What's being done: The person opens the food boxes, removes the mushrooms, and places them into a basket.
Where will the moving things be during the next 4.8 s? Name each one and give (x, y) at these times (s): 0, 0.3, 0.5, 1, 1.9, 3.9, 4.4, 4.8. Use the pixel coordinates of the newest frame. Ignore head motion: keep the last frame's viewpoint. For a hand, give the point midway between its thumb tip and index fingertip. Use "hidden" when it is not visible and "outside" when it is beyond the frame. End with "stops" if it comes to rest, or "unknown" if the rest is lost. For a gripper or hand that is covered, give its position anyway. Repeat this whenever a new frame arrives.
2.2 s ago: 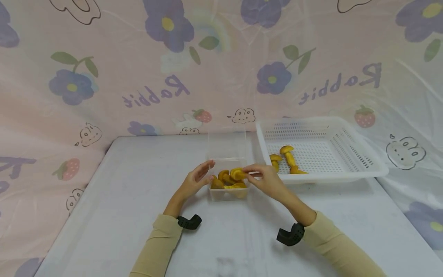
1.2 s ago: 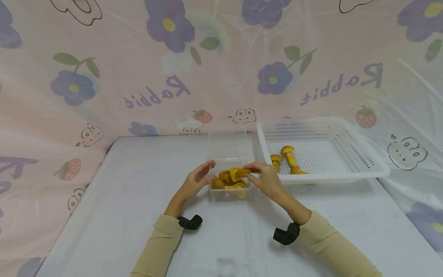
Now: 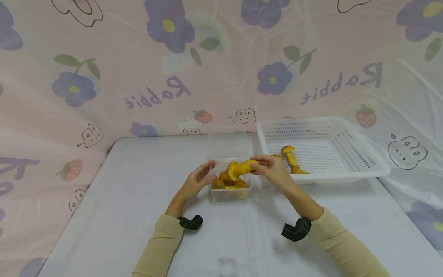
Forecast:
yellow mushroom: (239, 169) (241, 165) (245, 161) (255, 149) (275, 135) (280, 142) stops
right hand: (253, 163) (255, 158) (258, 155) (270, 144) (290, 130) (296, 134) (294, 133) (289, 136)

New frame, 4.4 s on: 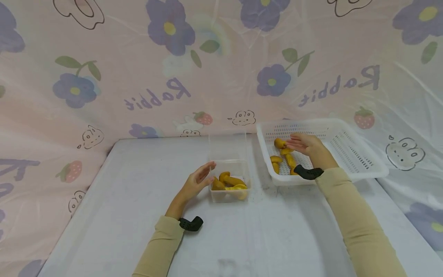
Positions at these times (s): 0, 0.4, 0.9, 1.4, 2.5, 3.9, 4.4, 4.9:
right hand: (293, 134) (288, 137) (281, 141) (272, 146) (243, 166) (230, 188) (230, 188) (229, 182)

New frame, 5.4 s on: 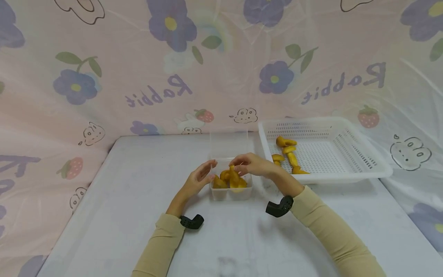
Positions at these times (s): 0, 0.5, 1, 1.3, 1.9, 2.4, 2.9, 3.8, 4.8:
yellow mushroom: (235, 178) (235, 176) (235, 173) (236, 170) (245, 161) (256, 155) (271, 149) (300, 146) (314, 149)
right hand: (233, 169) (238, 165) (241, 161) (244, 159) (256, 150) (269, 146) (286, 142) (318, 140) (327, 142)

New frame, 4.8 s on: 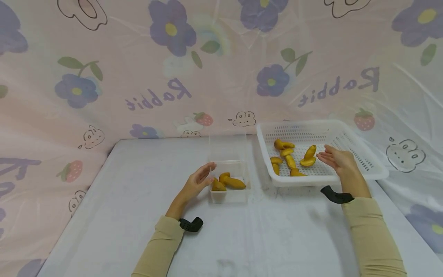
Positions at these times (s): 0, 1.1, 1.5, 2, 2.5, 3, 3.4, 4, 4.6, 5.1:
right hand: (324, 144) (309, 143) (302, 144) (284, 152) (265, 160) (246, 167) (232, 171) (222, 176) (220, 181) (220, 184)

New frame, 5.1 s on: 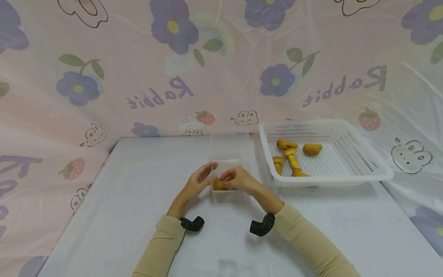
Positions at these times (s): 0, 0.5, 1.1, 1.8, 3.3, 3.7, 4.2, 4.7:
yellow mushroom: (218, 185) (219, 185) (219, 184) (221, 180) (243, 164) (256, 159) (274, 152) (287, 151)
right hand: (222, 184) (222, 186) (223, 184) (226, 178) (253, 162) (266, 158) (285, 152) (298, 150)

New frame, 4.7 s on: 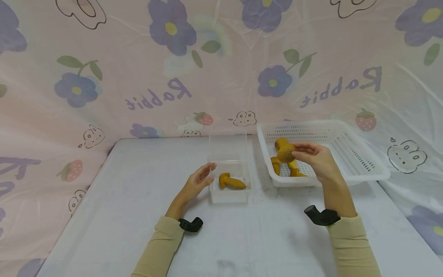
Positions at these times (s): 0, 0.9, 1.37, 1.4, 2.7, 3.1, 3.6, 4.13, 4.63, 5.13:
yellow mushroom: (285, 152) (309, 153) (316, 155) (316, 155) (322, 163) (326, 173) stops
right hand: (296, 150) (320, 151) (322, 152) (322, 152) (328, 155) (324, 153) (313, 151) (295, 155) (272, 160) (246, 168)

